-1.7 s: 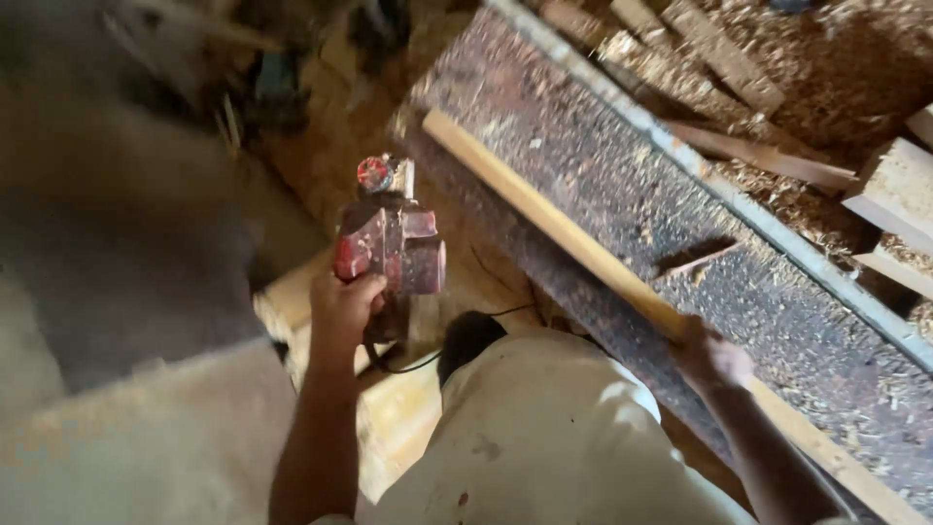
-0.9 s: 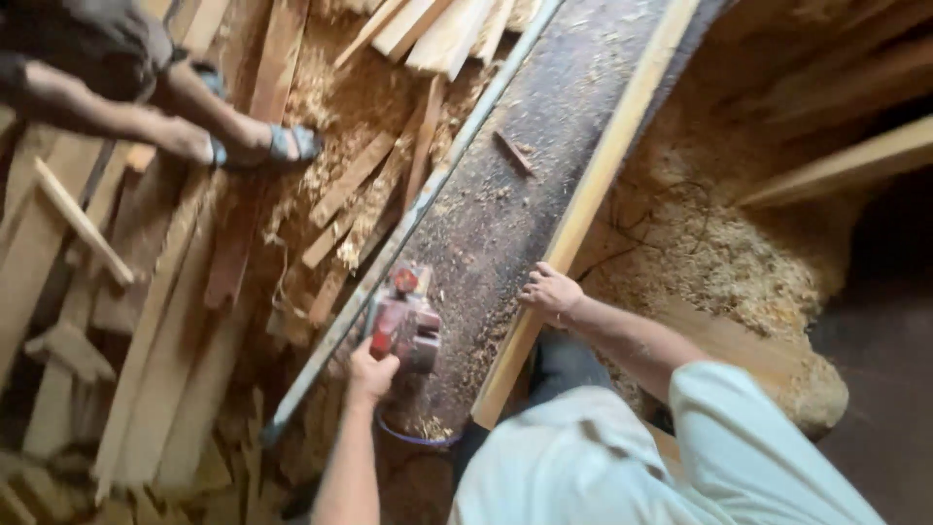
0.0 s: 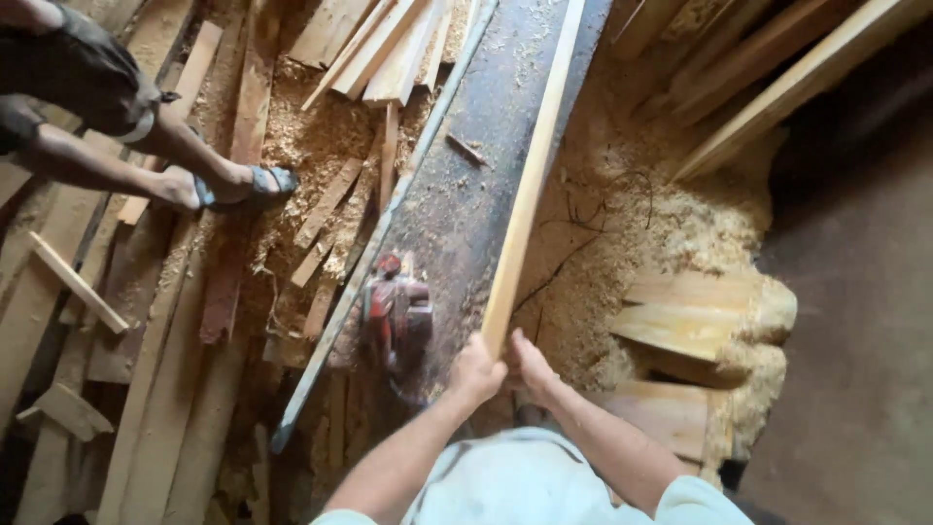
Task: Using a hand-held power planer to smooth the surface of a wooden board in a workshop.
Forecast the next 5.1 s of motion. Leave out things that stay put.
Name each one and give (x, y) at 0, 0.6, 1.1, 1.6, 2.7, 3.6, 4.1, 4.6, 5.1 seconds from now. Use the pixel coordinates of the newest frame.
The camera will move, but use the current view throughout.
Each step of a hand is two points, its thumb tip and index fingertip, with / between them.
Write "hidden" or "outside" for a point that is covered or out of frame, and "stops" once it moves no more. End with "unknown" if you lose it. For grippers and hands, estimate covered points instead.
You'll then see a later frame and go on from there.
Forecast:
red electric hand planer: (399, 314) (399, 314) (399, 314) (399, 314) (411, 318) (491, 266) (516, 179) (554, 66) (578, 14)
long pale wooden board: (536, 160) (581, 226) (554, 244) (543, 224) (575, 18) stops
blue power cord: (408, 400) (408, 400) (408, 400) (408, 400) (408, 400) (462, 376) (518, 309) (581, 216) (622, 131)
left hand: (496, 367)/(478, 350) (605, 414)/(541, 286) (568, 411)/(508, 285) (499, 398)/(505, 416) (402, 297)/(409, 321) (479, 260)/(481, 284) (511, 160)/(512, 187) (550, 31)/(552, 64) (573, 9)/outside
right hand: (512, 329)/(501, 340) (605, 334)/(570, 267) (587, 299)/(523, 275) (519, 393)/(531, 390) (457, 417)/(467, 408) (470, 403)/(467, 375) (548, 362)/(551, 361) (670, 286)/(678, 301) (691, 214)/(692, 227)

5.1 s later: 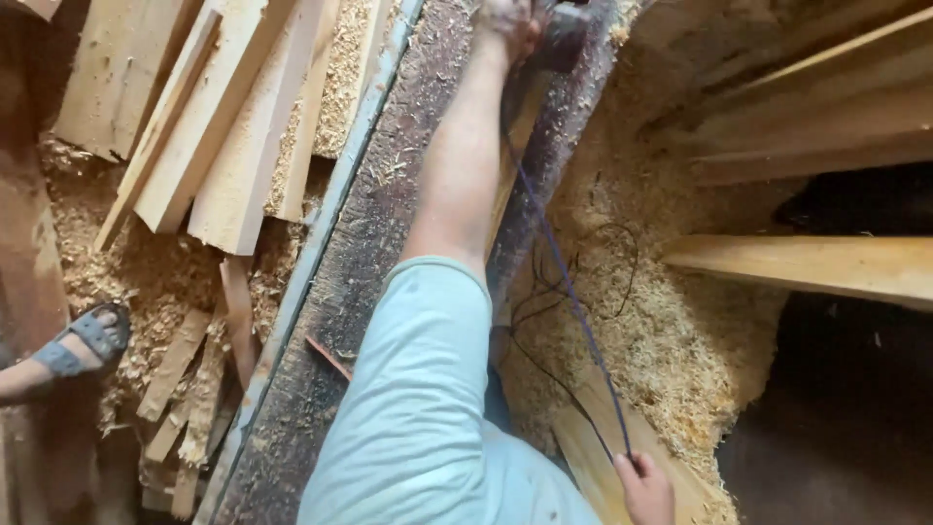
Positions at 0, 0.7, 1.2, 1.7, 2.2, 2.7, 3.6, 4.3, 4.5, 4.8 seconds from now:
red electric hand planer: (547, 29) (410, 322) (502, 33) outside outside (506, 44) outside outside outside outside
blue power cord: (569, 284) (530, 370) (559, 265) (613, 79) (593, 122) outside stops
left hand: (531, 38)/(524, 14) (387, 356)/(400, 376) (479, 62)/(482, 107) outside outside (471, 97)/(482, 137) outside outside (530, 2)/(534, 50) (506, 38)/(512, 81)
right hand: (623, 451)/(622, 459) (626, 247)/(612, 255) (650, 137)/(621, 149) (679, 39)/(662, 53) (704, 106)/(689, 79) (633, 83)/(614, 100) outside outside (672, 4)/(655, 12) outside/(641, 5)

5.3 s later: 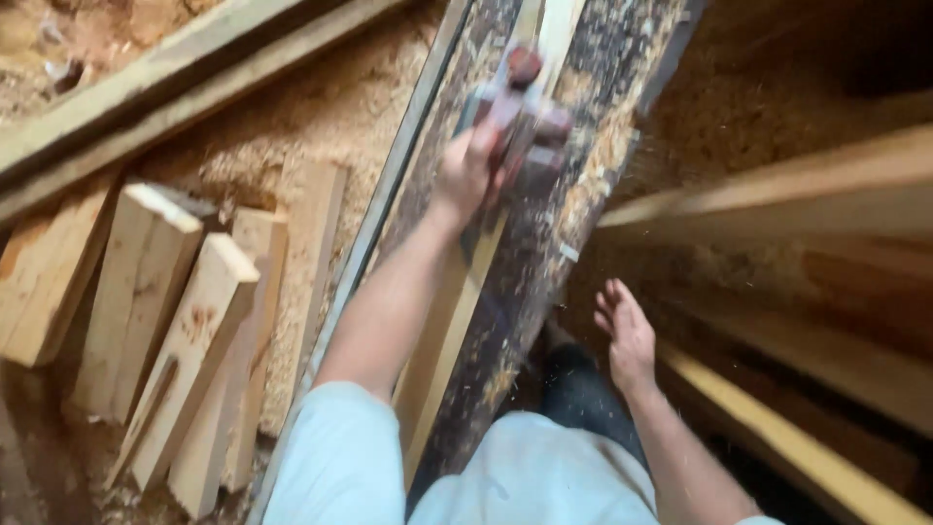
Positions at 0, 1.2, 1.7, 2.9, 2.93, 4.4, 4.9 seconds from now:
red electric hand planer: (516, 124) outside outside outside outside outside outside
left hand: (488, 127)/(496, 167) outside outside outside outside outside outside
right hand: (623, 307)/(616, 287) outside/(370, 506) outside outside outside outside outside

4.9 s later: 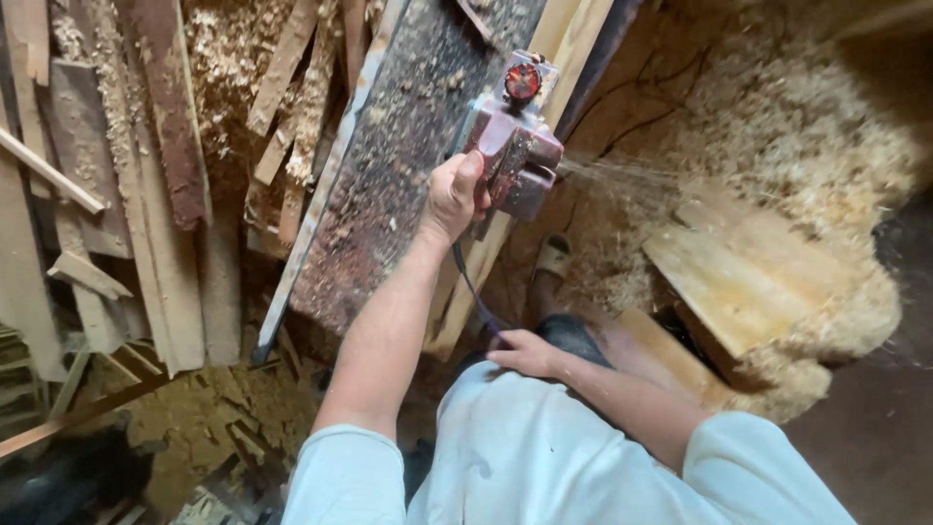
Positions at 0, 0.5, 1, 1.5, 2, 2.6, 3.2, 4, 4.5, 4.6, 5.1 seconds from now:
red electric hand planer: (510, 146) outside outside outside outside hidden outside (577, 79) (453, 325) (431, 365) (438, 354)
blue power cord: (478, 299) (647, 175) outside outside outside hidden hidden (638, 232) (534, 384) (496, 425) (515, 430)
left hand: (480, 155)/(484, 186) outside outside outside unknown
right hand: (490, 356)/(495, 356) (744, 271)/(740, 271) outside outside outside outside outside (730, 229)/(740, 223) (626, 316)/(650, 321) (585, 338)/(609, 340) (563, 357)/(576, 359)

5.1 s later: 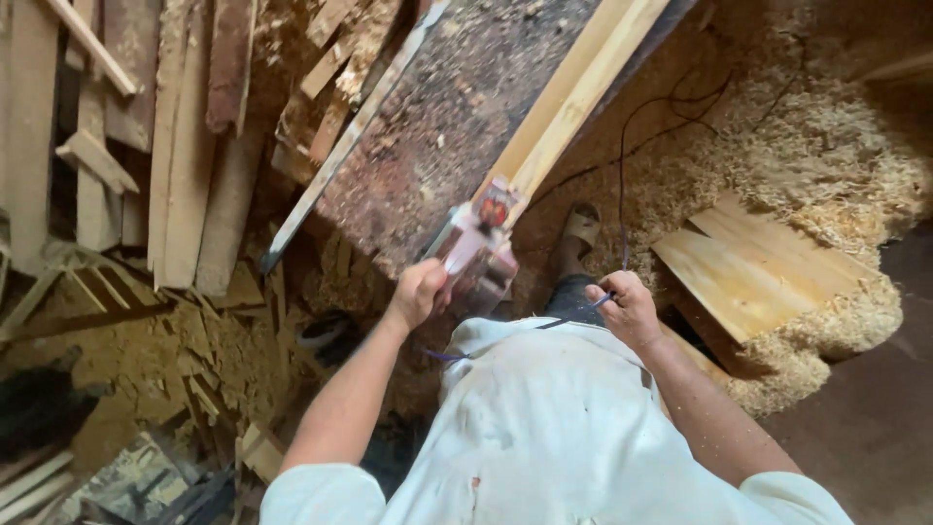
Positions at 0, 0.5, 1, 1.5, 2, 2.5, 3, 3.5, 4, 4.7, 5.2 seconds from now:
red electric hand planer: (474, 255) outside outside outside outside outside outside outside (850, 210) (407, 305) (366, 186)
long pale wooden board: (615, 29) (615, 29) (615, 29) (615, 29) (615, 29) (615, 29) outside outside outside outside (640, 9)
blue power cord: (547, 325) (722, 153) outside outside outside outside outside stops
left hand: (447, 267)/(447, 294) outside outside outside outside outside outside outside (884, 214)/(901, 210) (440, 316)/(433, 326) (353, 228)/(353, 217)
right hand: (589, 287)/(601, 294) (769, 155)/(757, 160) outside outside outside outside outside outside outside (550, 90)/(544, 82) (547, 167)/(542, 158)

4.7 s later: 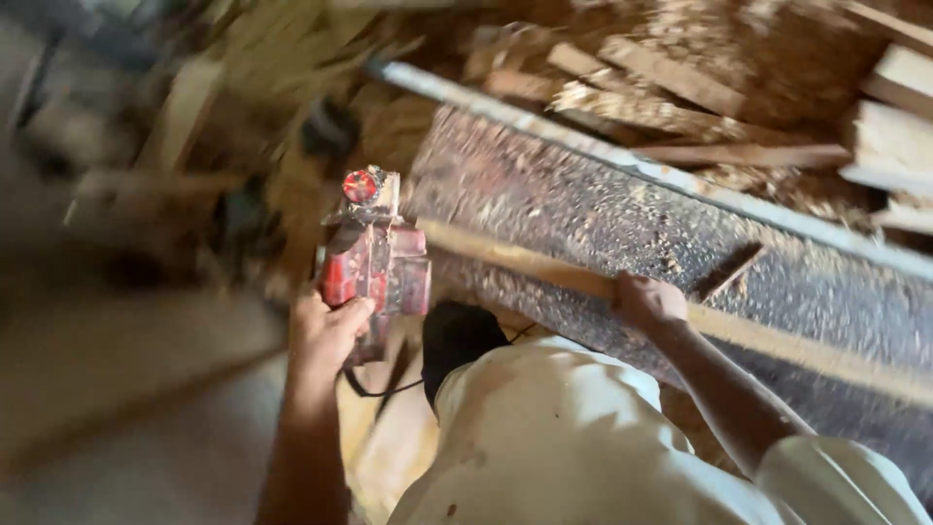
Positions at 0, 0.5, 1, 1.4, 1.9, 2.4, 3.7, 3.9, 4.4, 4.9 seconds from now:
red electric hand planer: (373, 262) (480, 163) (477, 171) (421, 203) (340, 252) (419, 292) outside outside outside outside
long pale wooden board: (714, 324) (706, 365) (671, 355) (626, 330) (676, 289) stops
blue power cord: (394, 391) (394, 391) (394, 391) (394, 391) (340, 329) (290, 273) outside outside outside outside
left hand: (373, 299)/(362, 293) (436, 164)/(446, 159) (438, 177)/(441, 166) (376, 212)/(392, 203) (293, 248)/(302, 238) (379, 285)/(386, 275) outside outside outside outside
right hand: (618, 304)/(625, 295) (551, 317)/(558, 311) (475, 280)/(517, 325) (531, 281)/(568, 316) (380, 296)/(404, 307) (319, 266)/(353, 257) outside outside outside outside

